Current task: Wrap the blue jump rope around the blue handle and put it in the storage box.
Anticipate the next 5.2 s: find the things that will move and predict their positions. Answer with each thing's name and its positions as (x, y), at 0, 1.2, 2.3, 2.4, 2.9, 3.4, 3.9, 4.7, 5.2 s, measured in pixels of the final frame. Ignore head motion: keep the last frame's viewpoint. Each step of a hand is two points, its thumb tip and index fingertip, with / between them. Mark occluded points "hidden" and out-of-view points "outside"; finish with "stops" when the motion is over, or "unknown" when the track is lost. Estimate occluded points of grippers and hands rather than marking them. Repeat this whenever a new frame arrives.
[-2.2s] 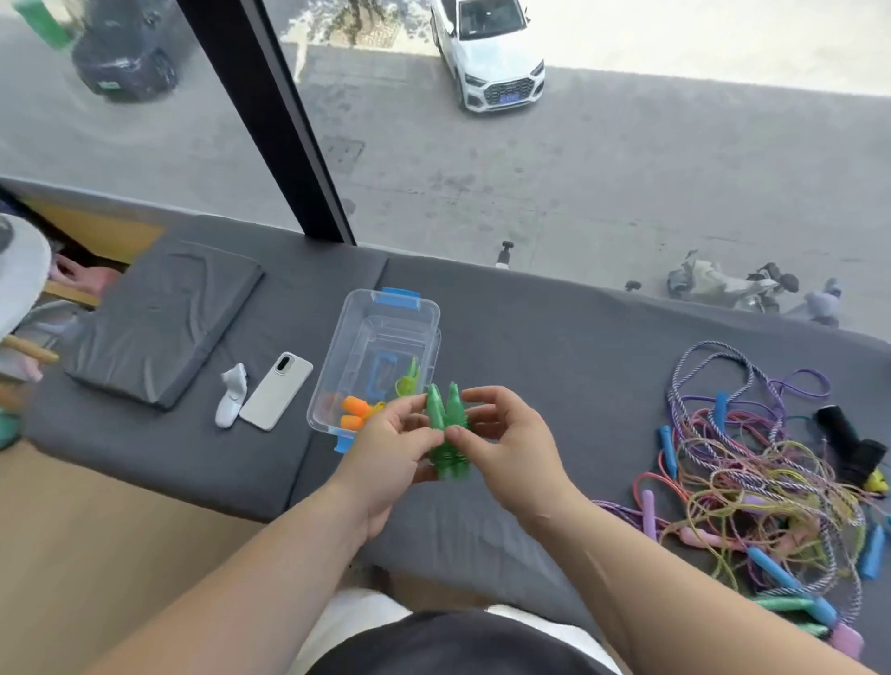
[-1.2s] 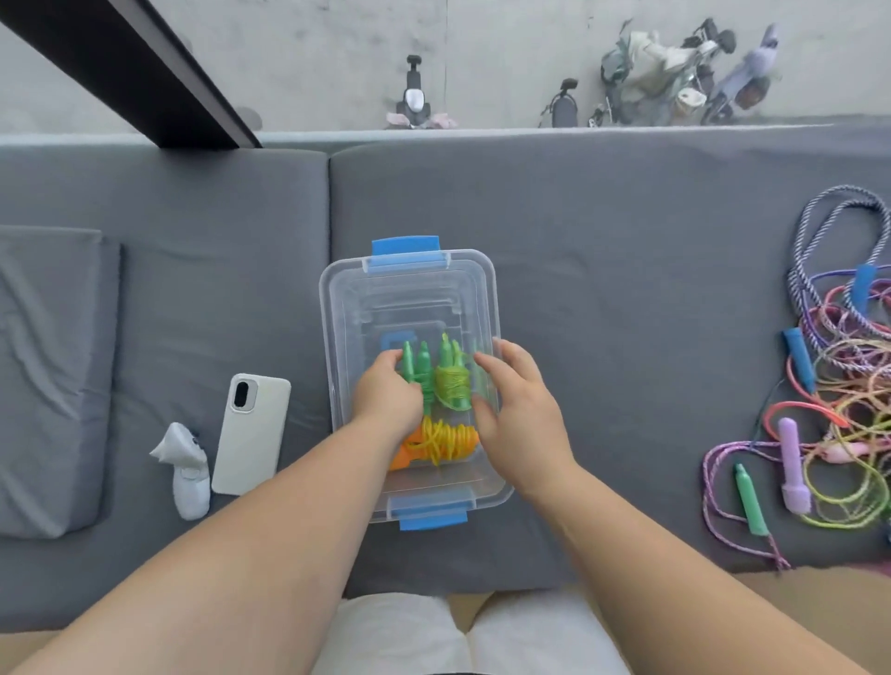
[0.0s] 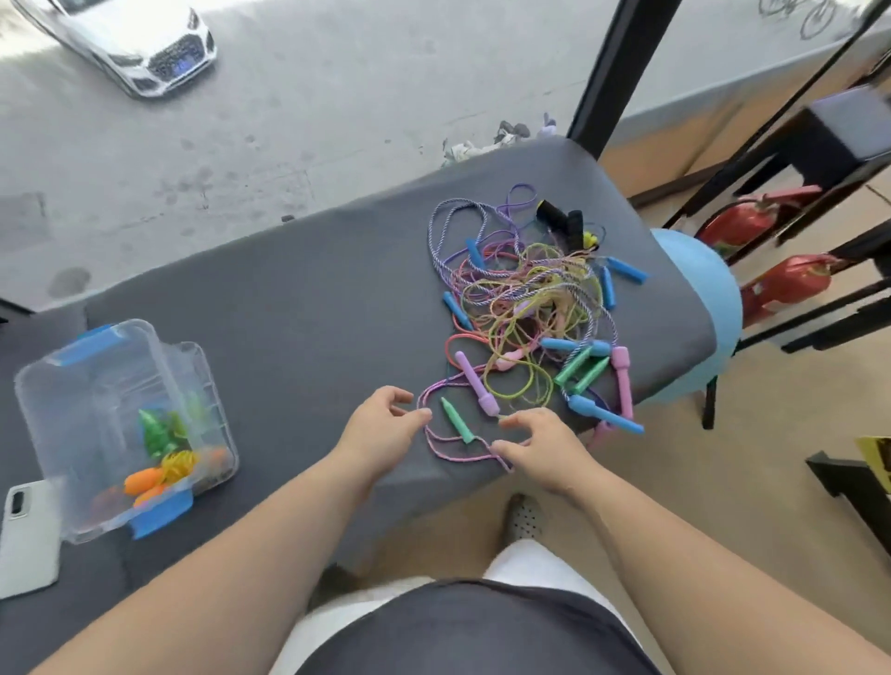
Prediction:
blue-handled jump rope with striped cord: (582, 355) (582, 355) (617, 239) (631, 220) (775, 108) (815, 240) (591, 321) (539, 359) (507, 353)
green-handled jump rope with peach cord: (582, 370) (582, 370) (582, 370) (582, 370) (582, 370) (570, 333) (558, 294) (561, 313) (558, 279)
left hand: (428, 408)/(416, 401) (586, 350)/(562, 350) (595, 258)/(599, 278) (605, 232)/(607, 256) (629, 51)/(666, 55) (744, 141)/(773, 153) (587, 299)/(594, 341) (537, 370)/(537, 380) (506, 355)/(505, 375)
right hand: (494, 446)/(500, 425) (640, 339)/(634, 340) (670, 244)/(656, 239) (682, 220)/(673, 217) (854, 12)/outside (809, 181)/(803, 189) (644, 286)/(630, 297) (550, 346)/(541, 345) (538, 323)/(537, 329)

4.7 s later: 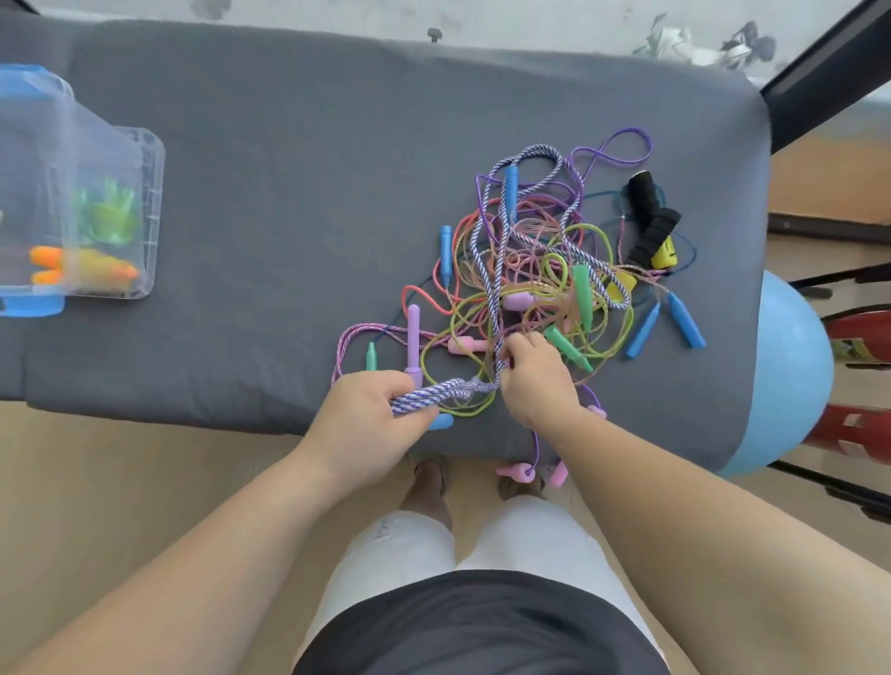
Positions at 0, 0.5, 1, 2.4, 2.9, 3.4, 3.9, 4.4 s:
blue-handled jump rope with striped cord: (434, 397) (408, 363) (472, 408) (759, 498) (705, 416) (760, 413) (806, 364) (690, 473)
green-handled jump rope with peach cord: (572, 327) (582, 292) (514, 260) hidden hidden hidden hidden hidden
left hand: (428, 406)/(393, 429) (406, 365)/(382, 390) (455, 381)/(446, 399) (729, 497)/(736, 452) (671, 434)/(670, 307) outside/(879, 108) outside/(868, 195) (705, 582)/(719, 414)
right hand: (509, 366)/(503, 357) (502, 337)/(501, 341) outside/(868, 136) unknown

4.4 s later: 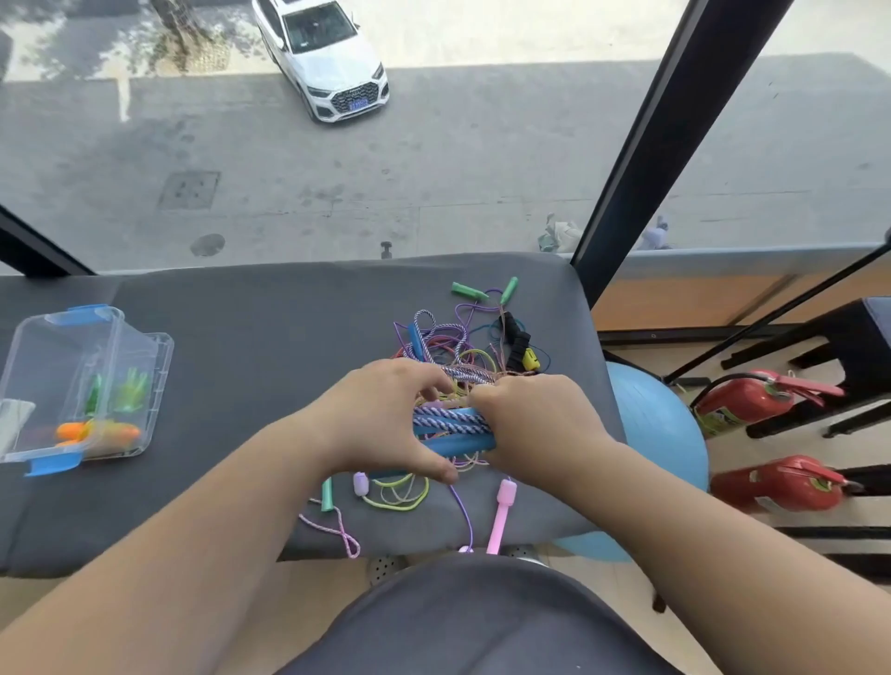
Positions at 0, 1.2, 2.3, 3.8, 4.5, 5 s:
blue-handled jump rope with striped cord: (451, 427) (454, 467) (455, 467) (470, 461) (452, 380) (474, 402)
left hand: (453, 469)/(455, 396) (446, 495)/(445, 475) (438, 495)/(433, 474) (458, 492)/(456, 467) (467, 411)/(464, 394) (494, 442)/(480, 420)
right hand: (476, 430)/(478, 408) (507, 423)/(491, 421) (484, 391)/(487, 390) (516, 405)/(529, 405) (490, 382)/(487, 385) (497, 367)/(490, 347)

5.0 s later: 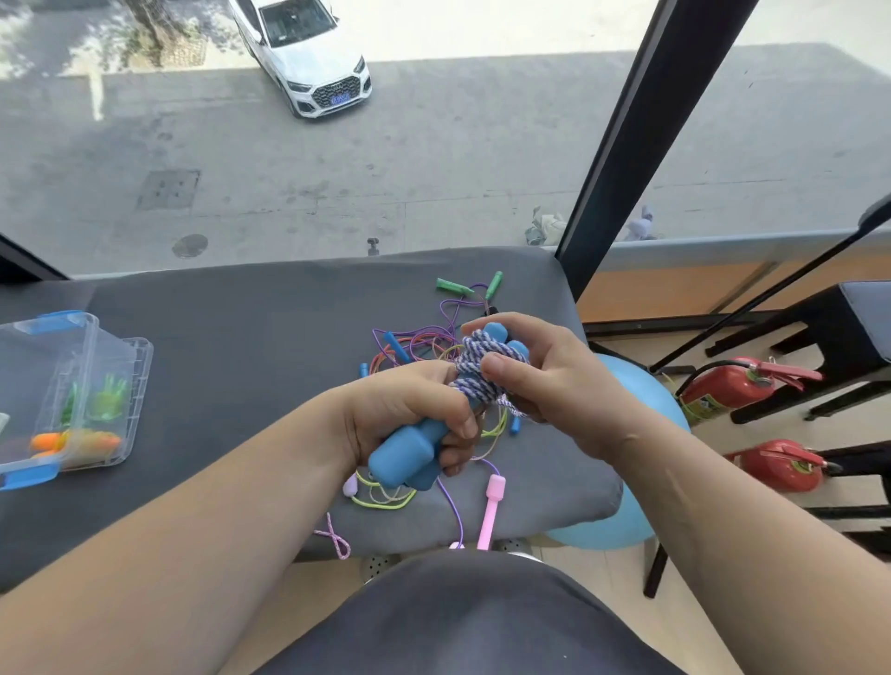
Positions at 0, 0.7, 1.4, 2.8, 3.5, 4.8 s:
blue-handled jump rope with striped cord: (452, 401) (479, 391) (485, 375) (490, 350) (484, 350) (494, 327)
left hand: (473, 441)/(459, 419) (490, 410)/(480, 397) (478, 347)/(533, 392) (494, 393)/(525, 362) (482, 386)/(516, 362) (494, 336)/(506, 331)
right hand: (475, 365)/(468, 344) (491, 339)/(491, 369) (522, 337)/(489, 337) (531, 311)/(508, 340) (532, 330)/(528, 345) (513, 301)/(503, 344)

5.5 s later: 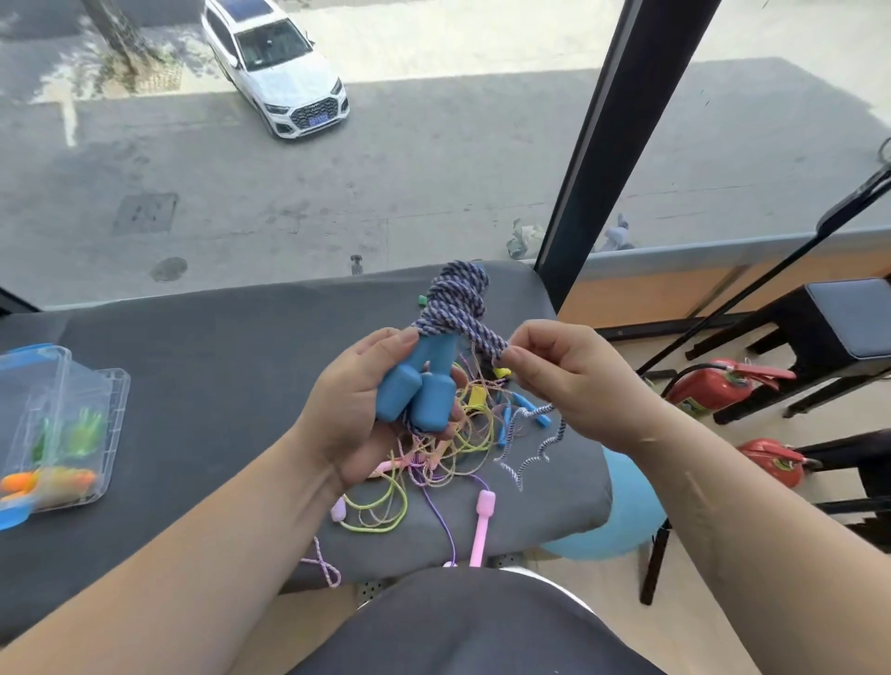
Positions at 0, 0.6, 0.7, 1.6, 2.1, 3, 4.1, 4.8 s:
blue-handled jump rope with striped cord: (441, 345) (473, 462) (478, 483) (444, 356) (486, 482) (449, 352) (442, 419) (474, 373)
left hand: (425, 337)/(438, 342) (456, 453)/(477, 456) (468, 477)/(478, 473) (427, 345)/(457, 360) (482, 471)/(455, 475) (430, 341)/(454, 355) (447, 394)/(463, 405) (465, 386)/(477, 371)
right hand: (500, 351)/(504, 374) (496, 417)/(533, 425) (474, 397)/(528, 409) (496, 398)/(495, 424) (460, 421)/(482, 416) (488, 383)/(485, 383) (455, 367)/(459, 376) (493, 407)/(505, 405)

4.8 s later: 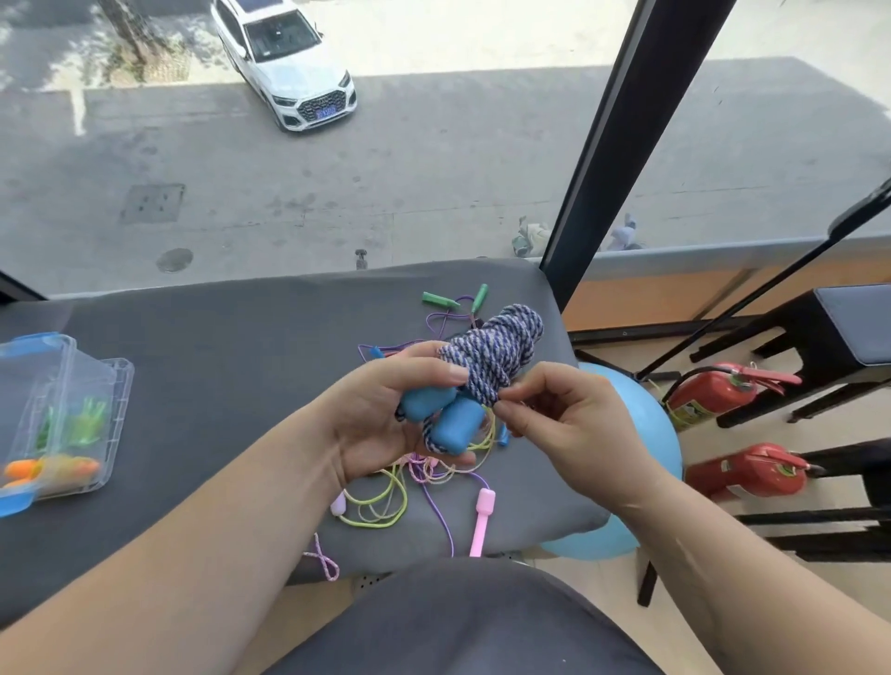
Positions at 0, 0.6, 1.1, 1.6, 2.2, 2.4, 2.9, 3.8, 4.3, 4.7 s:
blue-handled jump rope with striped cord: (476, 373) (485, 345) (488, 345) (478, 348) (415, 424) (401, 422) (428, 406) (423, 422) (440, 416) (456, 405)
left hand: (467, 386)/(479, 371) (466, 339)/(491, 328) (465, 296)/(486, 328) (484, 327)/(471, 319) (442, 391)/(457, 369) (465, 401)/(456, 365) (463, 353)/(459, 329) (433, 406)/(470, 348) (450, 369)/(470, 342) (463, 331)/(474, 320)
right hand: (495, 407)/(507, 405) (524, 347)/(518, 338) (512, 326)/(514, 314) (502, 331)/(496, 310) (464, 363)/(465, 357) (452, 367)/(451, 363) (454, 352)/(441, 341) (504, 364)/(491, 364) (462, 347)/(467, 340) (473, 357)/(484, 363)

